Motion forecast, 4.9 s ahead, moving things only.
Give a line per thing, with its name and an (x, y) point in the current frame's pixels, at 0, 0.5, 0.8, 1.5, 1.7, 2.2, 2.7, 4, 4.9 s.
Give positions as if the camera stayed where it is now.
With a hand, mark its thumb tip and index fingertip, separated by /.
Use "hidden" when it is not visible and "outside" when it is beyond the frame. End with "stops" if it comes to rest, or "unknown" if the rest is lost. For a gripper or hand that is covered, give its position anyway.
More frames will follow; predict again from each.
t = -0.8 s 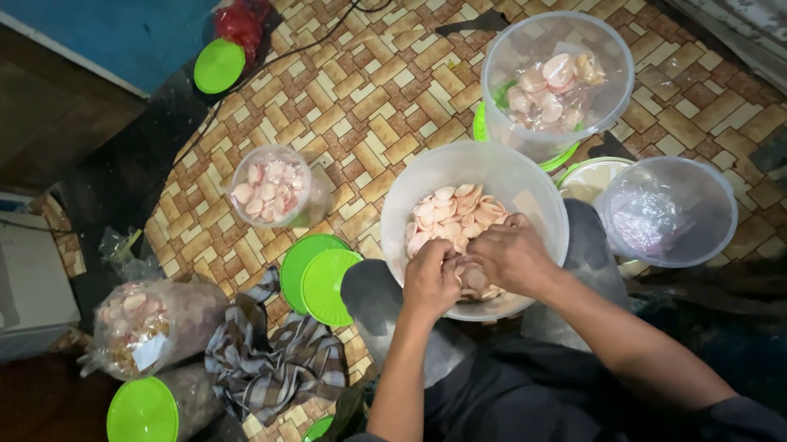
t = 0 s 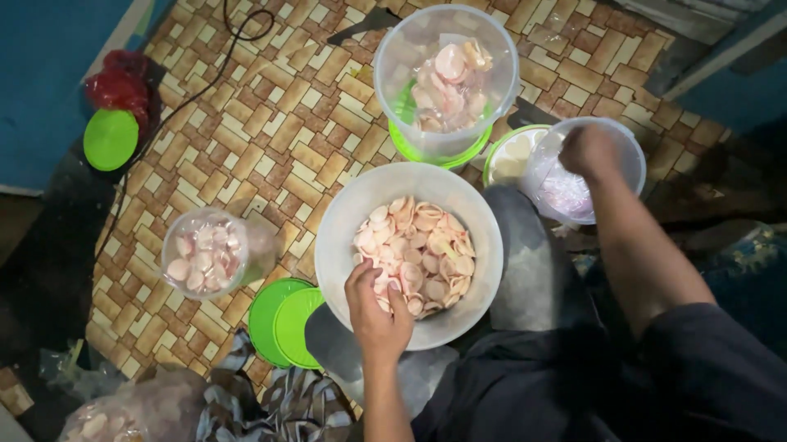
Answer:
small clear plastic bag: hidden hidden (546, 168) (407, 280) (404, 275) (397, 281) (372, 279) (367, 277) (367, 287)
left hand: (388, 286)/(378, 270) (391, 283)/(384, 273) (399, 281)/(391, 271) (388, 287)/(388, 270) (392, 282)/(386, 271) (387, 287)/(393, 275) (389, 299)/(345, 271) (377, 284)/(338, 269) (383, 292)/(344, 276)
right hand: (573, 152)/(573, 155) (575, 162)/(583, 164) (547, 149)/(537, 152) (417, 265)/(412, 257) (421, 275)/(421, 268) (409, 286)/(409, 279) (392, 261)/(403, 261) (414, 236)/(403, 215) (366, 287)/(355, 286)

